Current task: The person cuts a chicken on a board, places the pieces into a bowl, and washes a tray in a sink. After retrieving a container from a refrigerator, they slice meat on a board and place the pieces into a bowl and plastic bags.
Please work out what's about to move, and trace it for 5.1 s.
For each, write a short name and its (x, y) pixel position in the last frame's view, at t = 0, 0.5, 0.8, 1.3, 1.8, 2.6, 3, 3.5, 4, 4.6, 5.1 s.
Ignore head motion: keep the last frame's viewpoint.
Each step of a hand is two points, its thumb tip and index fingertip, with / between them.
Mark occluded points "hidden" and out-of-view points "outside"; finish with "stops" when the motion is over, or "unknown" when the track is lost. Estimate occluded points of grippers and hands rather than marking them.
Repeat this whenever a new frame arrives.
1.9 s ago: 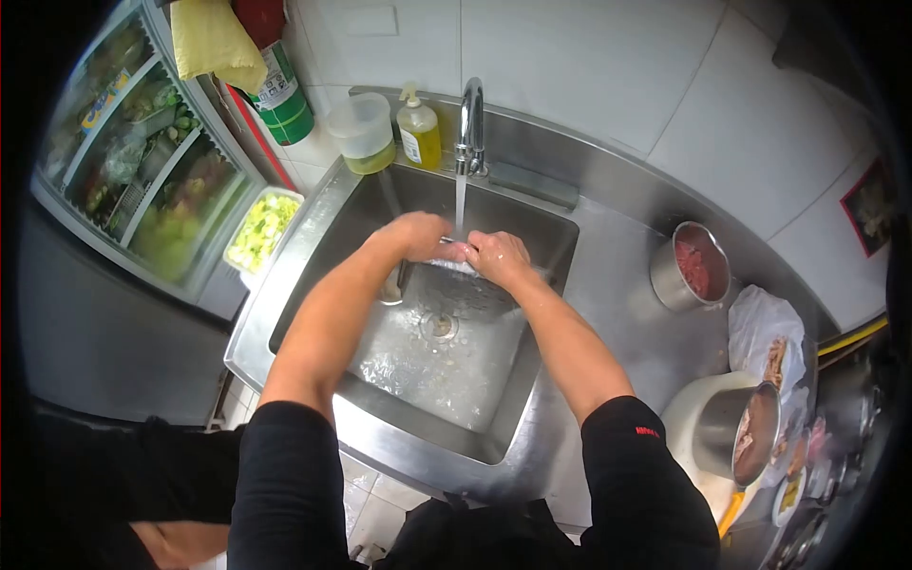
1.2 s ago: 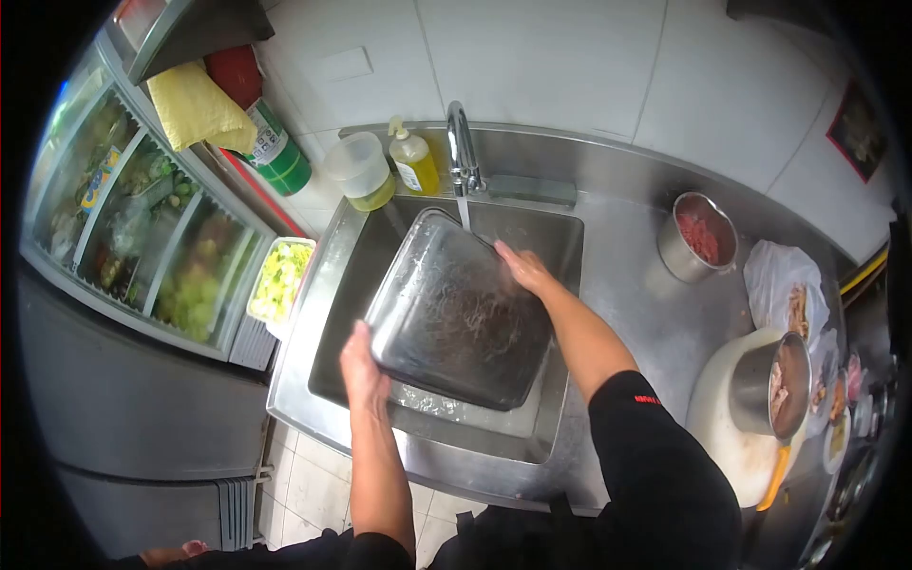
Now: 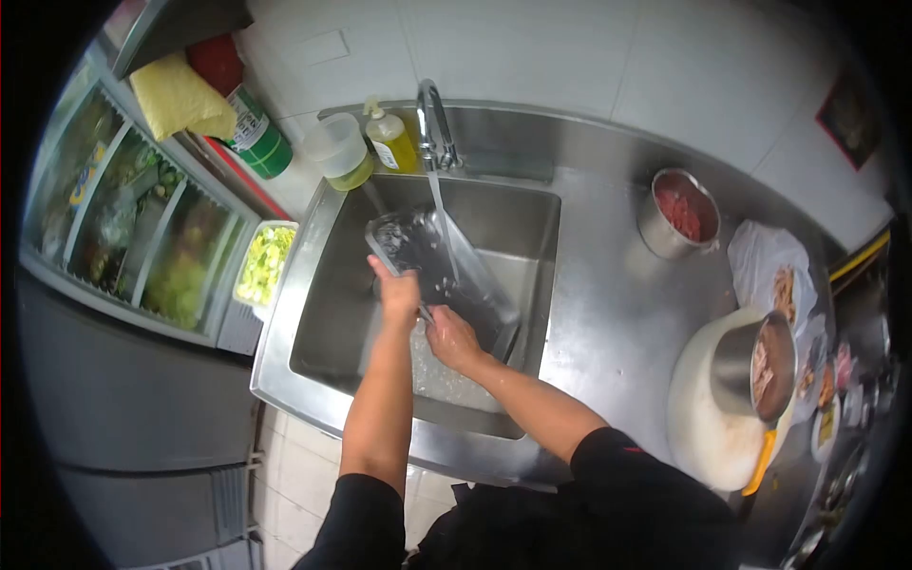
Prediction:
rectangular metal tray: (445, 282) (384, 261) (394, 275) (416, 289) (429, 298) (424, 306) (466, 260) (472, 277) (431, 299) (403, 310) (489, 266)
left hand: (413, 271)/(373, 259) (311, 279)/(316, 276) (299, 259)/(331, 252) (403, 343)/(386, 323) (401, 344)/(371, 311) (403, 339)/(375, 287) (432, 272)/(424, 220) (423, 304)/(416, 256) (391, 347)/(381, 307) (342, 363)/(330, 326) (427, 297)/(418, 311)
right hand: (428, 324)/(428, 307) (463, 302)/(495, 264) (468, 293)/(478, 288) (443, 343)/(449, 349) (417, 292)/(448, 280) (416, 229)/(439, 244) (427, 227)/(437, 207) (457, 197)/(482, 203) (438, 214)/(467, 209) (473, 271)/(485, 262) (557, 246)/(545, 211)

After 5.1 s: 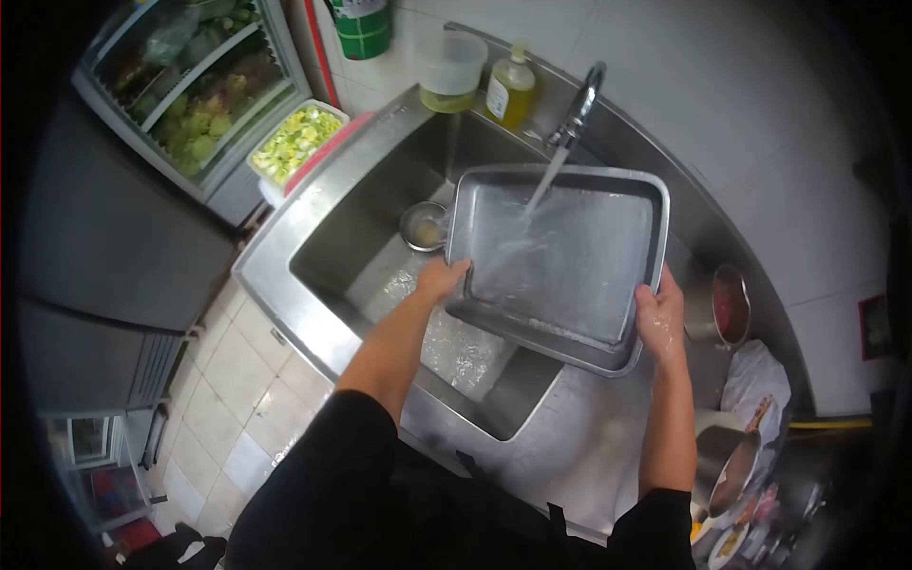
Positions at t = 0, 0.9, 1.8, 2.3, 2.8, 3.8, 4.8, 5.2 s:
rectangular metal tray: (557, 265) (448, 197) (191, 294) (157, 399) (121, 451) (128, 485) (159, 552) (158, 562)
left hand: (469, 259)/(448, 266) (322, 181)/(340, 156) (150, 371)/(145, 354) (156, 461)/(146, 452) (148, 501)/(148, 504) (139, 526)/(141, 521) (157, 554)/(159, 555) (142, 554)/(146, 557)
right hand: (643, 288)/(645, 250) (528, 215)/(526, 218) (561, 170)/(555, 172) (243, 253)/(253, 251) (138, 306)/(145, 302) (117, 455)/(122, 456) (136, 546)/(143, 548) (146, 556)/(149, 555)

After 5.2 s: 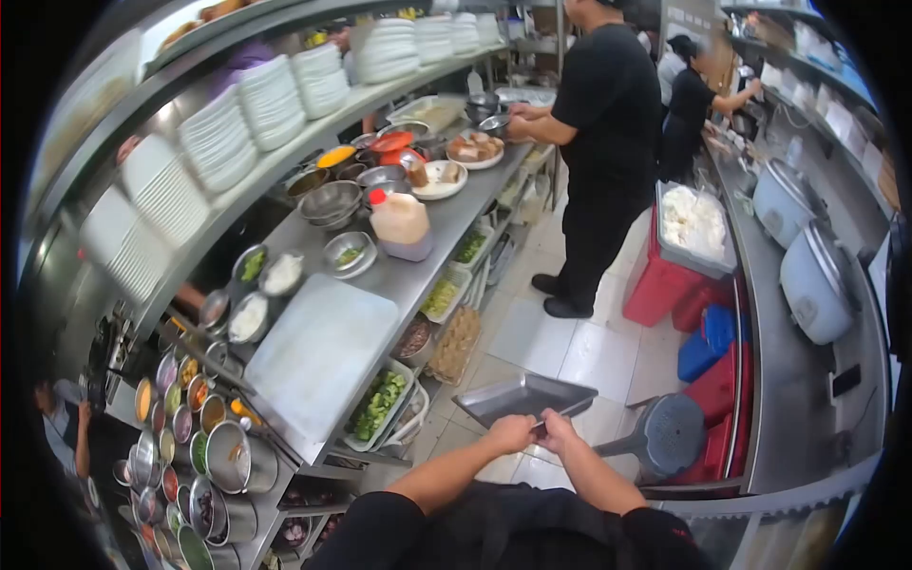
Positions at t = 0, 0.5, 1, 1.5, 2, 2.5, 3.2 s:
rectangular metal tray: (524, 400) (556, 324) (543, 257) (520, 240) (501, 260) stops
left hand: (534, 439)/(528, 430) (487, 383)/(481, 379) (493, 330)/(483, 338) (518, 302)/(514, 310) (474, 295)/(472, 309) (479, 295)/(482, 300) (494, 286)/(492, 292)
right hand: (542, 413)/(538, 417) (583, 323)/(589, 326) (570, 255)/(577, 252) (529, 235)/(535, 232) (482, 270)/(486, 277) (491, 255)/(493, 257) (508, 228)/(512, 234)

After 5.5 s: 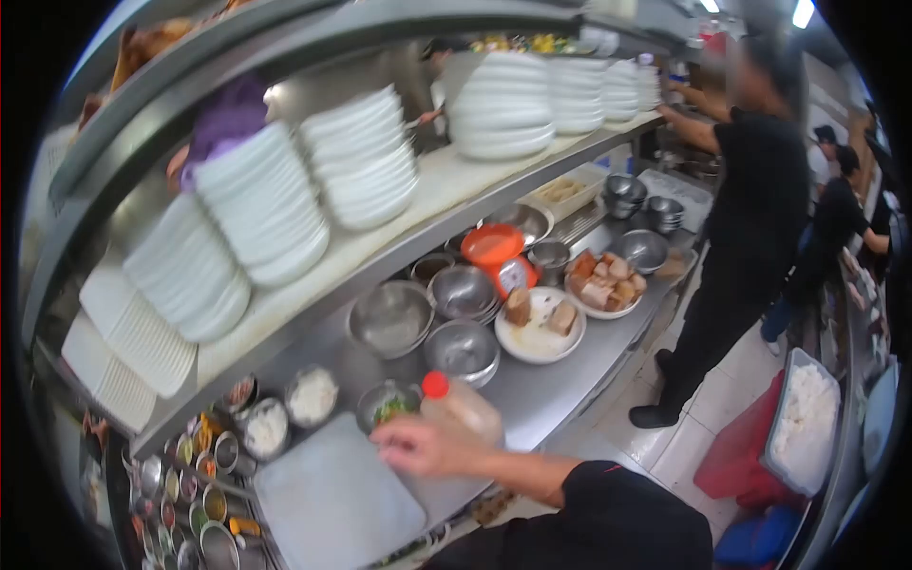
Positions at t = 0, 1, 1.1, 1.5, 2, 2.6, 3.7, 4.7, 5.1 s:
steel mixing bowl: (462, 291) (450, 295) (448, 294) (454, 295) (338, 362) (302, 509) (332, 550) (576, 519) (543, 339)

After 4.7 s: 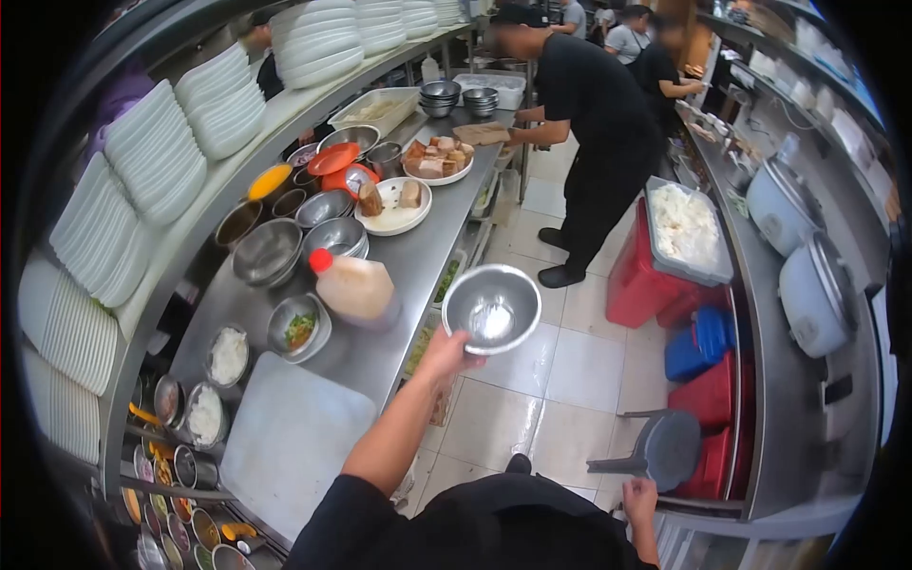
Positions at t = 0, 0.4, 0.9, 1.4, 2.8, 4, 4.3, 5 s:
steel mixing bowl: (492, 309) (390, 179) hidden hidden hidden hidden hidden hidden
left hand: (470, 334)/(472, 322) (363, 198)/(363, 199) (348, 155)/(339, 157) unknown
right hand: (625, 485)/(633, 484) (633, 481)/(636, 483) (690, 421)/(693, 434) unknown

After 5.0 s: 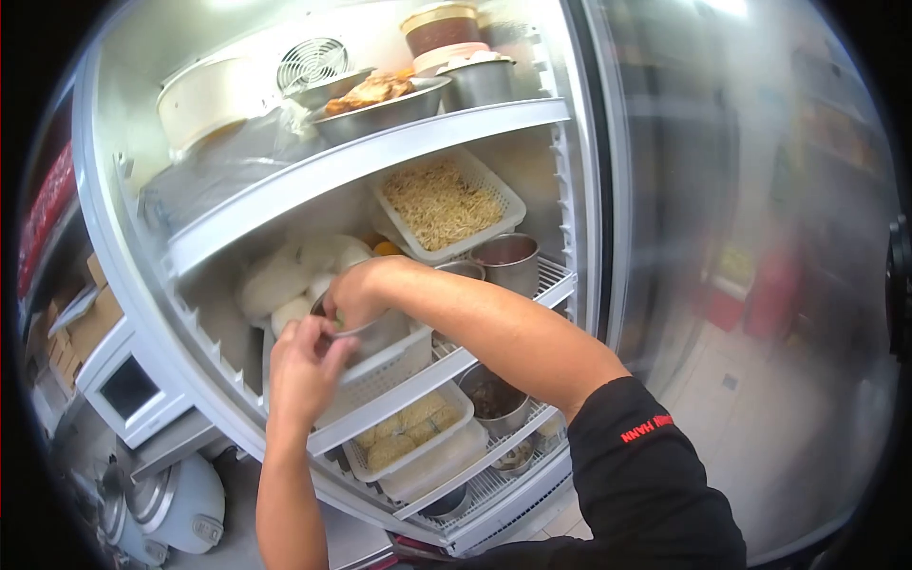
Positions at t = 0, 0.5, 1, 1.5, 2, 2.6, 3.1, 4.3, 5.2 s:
steel container of cut green vegetables: (363, 316) (351, 323) (328, 333) (331, 338) hidden hidden hidden hidden hidden
handful of cut green vegetable pieces: (328, 293) (317, 285) (324, 270) (320, 283) (371, 356) outside hidden hidden hidden
left hand: (351, 343)/(331, 334) (346, 344)/(323, 337) (330, 349)/(294, 338) (308, 313)/(300, 310) (326, 457)/(274, 423) outside unknown
right hand: (351, 345)/(335, 321) (316, 307)/(312, 282) (292, 279)/(299, 270) (299, 284)/(313, 277) (306, 376)/(298, 371) outside unknown

